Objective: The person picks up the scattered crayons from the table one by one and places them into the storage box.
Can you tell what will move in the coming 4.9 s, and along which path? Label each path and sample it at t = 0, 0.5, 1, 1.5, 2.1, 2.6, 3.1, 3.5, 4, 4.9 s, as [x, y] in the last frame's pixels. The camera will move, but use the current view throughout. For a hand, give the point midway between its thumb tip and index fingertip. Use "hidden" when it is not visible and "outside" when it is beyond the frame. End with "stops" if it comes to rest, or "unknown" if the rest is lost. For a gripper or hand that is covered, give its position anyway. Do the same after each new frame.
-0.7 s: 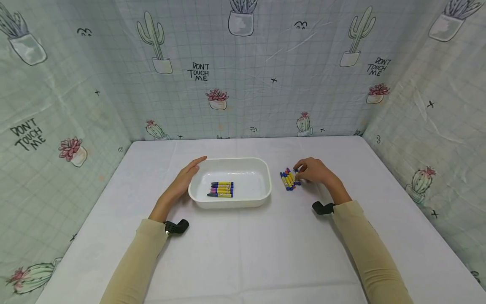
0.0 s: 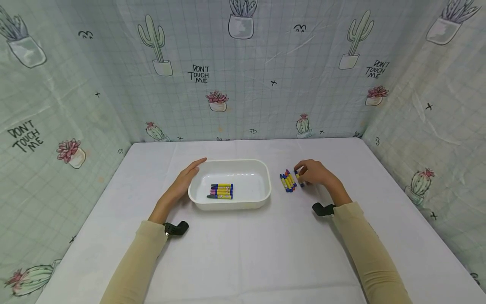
black crayon with yellow wrapper: [298, 178] [299, 177] [300, 177] [300, 174] [300, 173] [296, 170] [285, 162] [269, 160] [247, 164] [229, 173]
right hand: [295, 175] [295, 175] [296, 174] [296, 171] [295, 169] [292, 167] [279, 159] [262, 156] [241, 162] [222, 173]

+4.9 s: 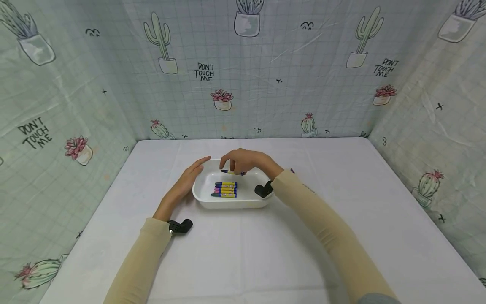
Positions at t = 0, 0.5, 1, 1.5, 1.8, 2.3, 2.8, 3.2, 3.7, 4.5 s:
black crayon with yellow wrapper: [233, 172] [228, 176] [227, 180] stops
right hand: [226, 172] [222, 176] [221, 180] [222, 180] [222, 179] [223, 178] [222, 179] [222, 178] [225, 175] [262, 164]

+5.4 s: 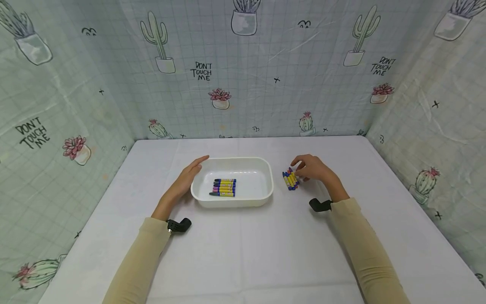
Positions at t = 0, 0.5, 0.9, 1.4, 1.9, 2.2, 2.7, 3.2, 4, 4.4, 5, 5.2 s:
purple crayon with yellow wrapper: [294, 176] [295, 176] [295, 175] [296, 175] [297, 175] [298, 174] [299, 172] [300, 171] [294, 165] [284, 158] [263, 154] [256, 158]
right hand: [292, 170] [293, 171] [291, 172] [293, 173] [295, 174] [296, 173] [297, 170] [296, 168] [290, 163] [278, 156] [257, 155] [250, 158]

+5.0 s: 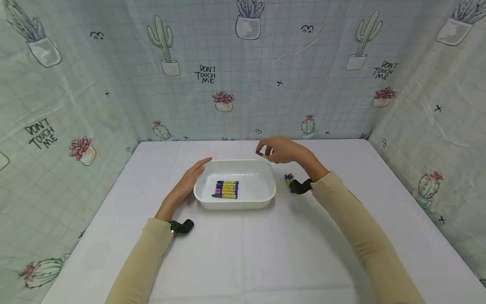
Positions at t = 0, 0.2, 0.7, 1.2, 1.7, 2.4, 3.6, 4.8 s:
purple crayon with yellow wrapper: [266, 156] [259, 160] [252, 167] [238, 174] [233, 177] stops
right hand: [260, 157] [253, 160] [245, 167] [232, 173] [227, 177] [224, 178] [238, 167] [291, 175]

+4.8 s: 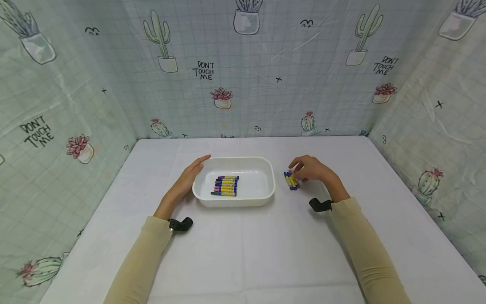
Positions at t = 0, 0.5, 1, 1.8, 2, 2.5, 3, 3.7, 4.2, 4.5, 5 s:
orange crayon with yellow wrapper: [294, 179] [293, 178] [295, 178] [296, 179] [298, 178] [299, 177] [300, 177] [301, 176] [301, 173] [300, 172] [299, 167]

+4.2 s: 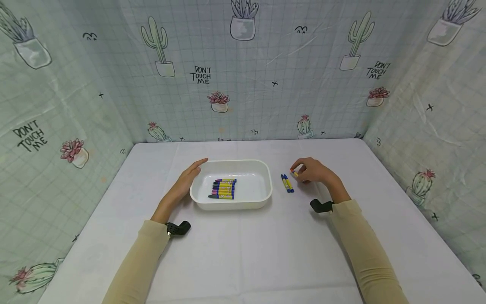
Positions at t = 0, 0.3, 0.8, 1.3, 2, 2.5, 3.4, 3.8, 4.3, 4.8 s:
orange crayon with yellow wrapper: [298, 176] [296, 174] [296, 169] [289, 160] [261, 160] [250, 175] [247, 180] stops
right hand: [294, 175] [293, 173] [292, 168] [284, 157] [257, 161] [245, 175] [244, 181] stops

